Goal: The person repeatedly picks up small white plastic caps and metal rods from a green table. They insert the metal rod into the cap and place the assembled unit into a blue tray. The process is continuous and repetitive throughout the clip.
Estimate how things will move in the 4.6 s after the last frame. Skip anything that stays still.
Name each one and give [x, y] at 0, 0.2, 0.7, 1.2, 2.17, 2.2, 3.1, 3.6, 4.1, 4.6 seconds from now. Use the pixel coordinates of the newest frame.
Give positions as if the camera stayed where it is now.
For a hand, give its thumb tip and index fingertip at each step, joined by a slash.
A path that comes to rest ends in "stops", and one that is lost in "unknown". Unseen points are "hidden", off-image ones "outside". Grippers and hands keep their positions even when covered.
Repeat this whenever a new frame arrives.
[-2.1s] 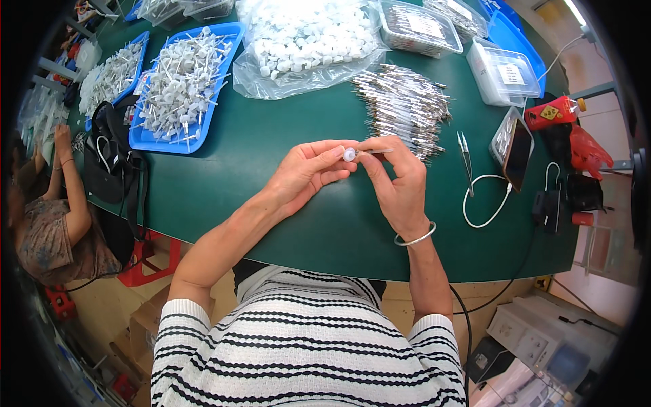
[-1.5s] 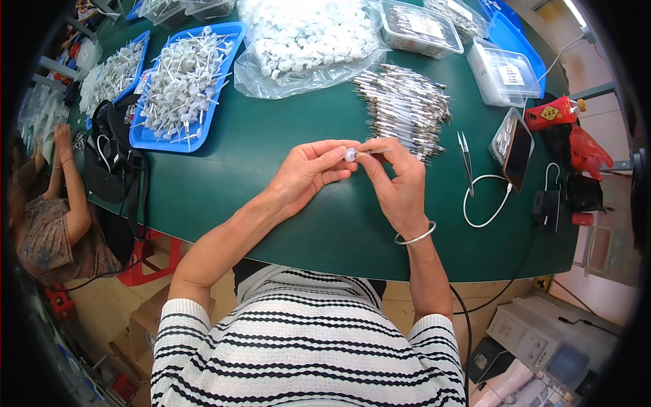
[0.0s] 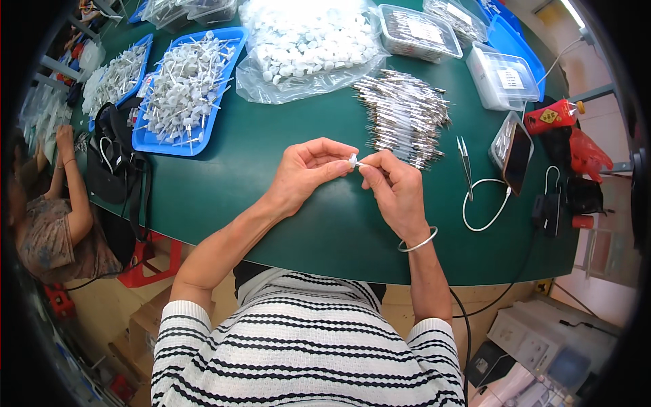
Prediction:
white plastic cap: [353, 161] [353, 163] [356, 158] [359, 169] [358, 193] [358, 193] [354, 197] hidden hidden hidden
left hand: [345, 165]/[351, 153] [346, 166]/[351, 156] [351, 167]/[353, 148] [351, 177]/[358, 164] [357, 185]/[354, 179] [357, 186]/[354, 180] [353, 189]/[351, 186] [150, 59]/[148, 53] [291, 75]/[294, 70] [327, 104]/[326, 100]
right hand: [364, 168]/[366, 170] [363, 170]/[365, 173] [364, 165]/[360, 164] [366, 171]/[358, 171] [366, 189]/[354, 195] [365, 189]/[353, 196] [358, 193]/[349, 199] [428, 172]/[428, 165] [419, 174]/[421, 171] [413, 161]/[412, 150]

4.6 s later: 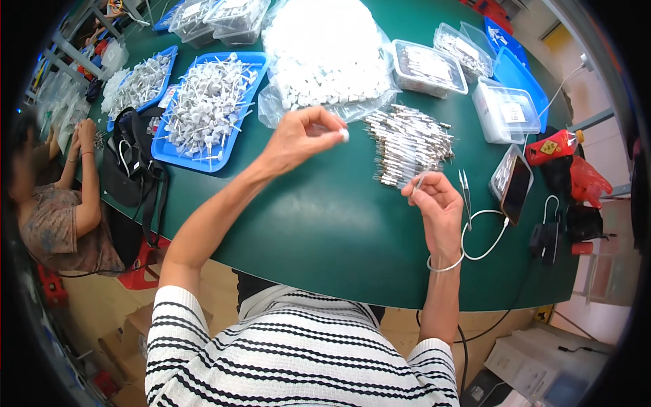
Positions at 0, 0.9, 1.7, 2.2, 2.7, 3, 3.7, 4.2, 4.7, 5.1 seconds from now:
white plastic cap: [344, 134] [372, 193] stops
thin metal rod: [418, 186] [401, 180] [404, 188] [401, 188] [398, 190] stops
left hand: [340, 136]/[339, 132] [365, 192]/[369, 185] stops
right hand: [416, 192]/[415, 182] [397, 186]/[397, 177] [392, 192]/[398, 185] [387, 191]/[395, 187] [386, 192]/[392, 188] stops

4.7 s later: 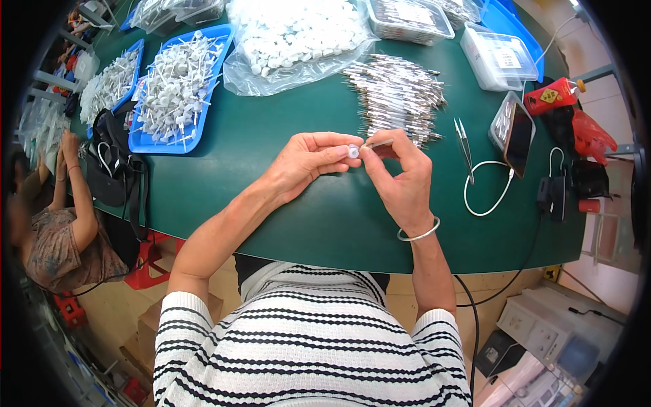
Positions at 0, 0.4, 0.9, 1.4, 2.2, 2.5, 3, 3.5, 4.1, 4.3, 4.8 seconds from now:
left hand: [346, 147]/[358, 143] [347, 148]/[358, 144] [347, 148]/[358, 144] [347, 149]/[358, 145] [343, 146]/[355, 141] [344, 145]/[356, 141] [345, 146]/[357, 141] [345, 146]/[355, 140] [346, 146]/[354, 141] [346, 148]/[356, 142] [347, 150]/[352, 128]

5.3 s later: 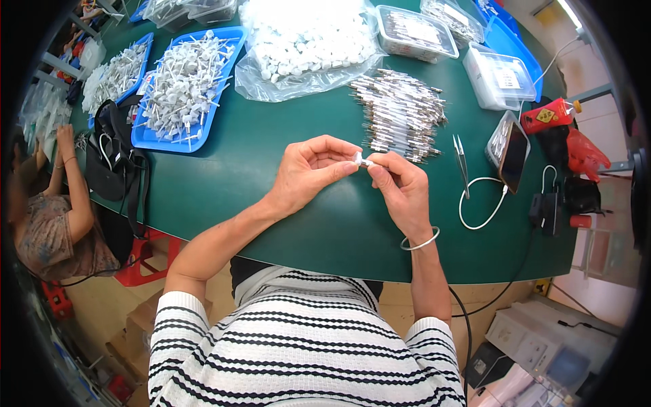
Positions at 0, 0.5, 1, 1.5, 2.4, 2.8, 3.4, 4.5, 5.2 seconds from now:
white plastic cap: [358, 159] [358, 161] [361, 165] [364, 158] [301, 145] hidden hidden hidden hidden
thin metal rod: [371, 164] [368, 165] hidden hidden [323, 147] hidden hidden hidden hidden
thin metal rod: hidden hidden hidden hidden hidden [403, 160] [407, 147] [386, 149] [390, 152]
left hand: [351, 167]/[356, 151] [349, 170]/[356, 156] [354, 172]/[359, 159] [355, 173]/[354, 146] [290, 137]/[300, 134] [151, 91]/[151, 82] [275, 76]/[271, 74] [350, 162]/[359, 147] [341, 143]/[357, 142]
right hand: [370, 168]/[367, 164] [365, 169]/[363, 164] [361, 173]/[362, 165] [365, 165]/[372, 160] [397, 173]/[400, 161] [416, 164]/[418, 161] [411, 165]/[413, 154] [381, 153]/[378, 143] [382, 154]/[383, 146]

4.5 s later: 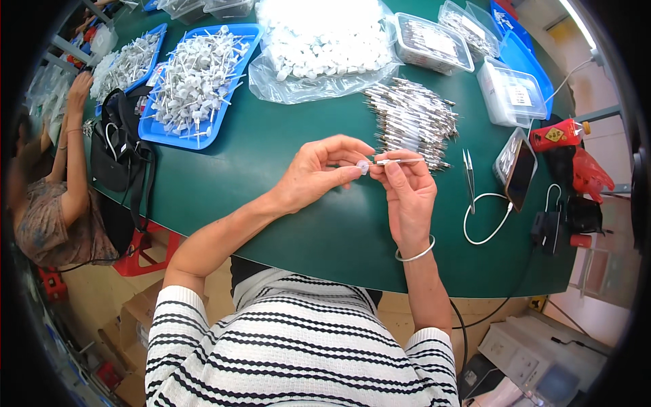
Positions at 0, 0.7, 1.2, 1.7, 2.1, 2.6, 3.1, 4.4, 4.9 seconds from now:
thin metal rod: [398, 161] [402, 164] [405, 166] [403, 168] [400, 172] [395, 173] hidden [391, 172] [392, 172]
left hand: [361, 171]/[371, 156] [353, 152]/[368, 151] [354, 153]/[369, 156] stops
right hand: [393, 165]/[390, 154] [394, 165]/[395, 157] [396, 167]/[400, 160] [389, 170]/[394, 162] [382, 172]/[389, 166] [378, 173]/[386, 167] unknown

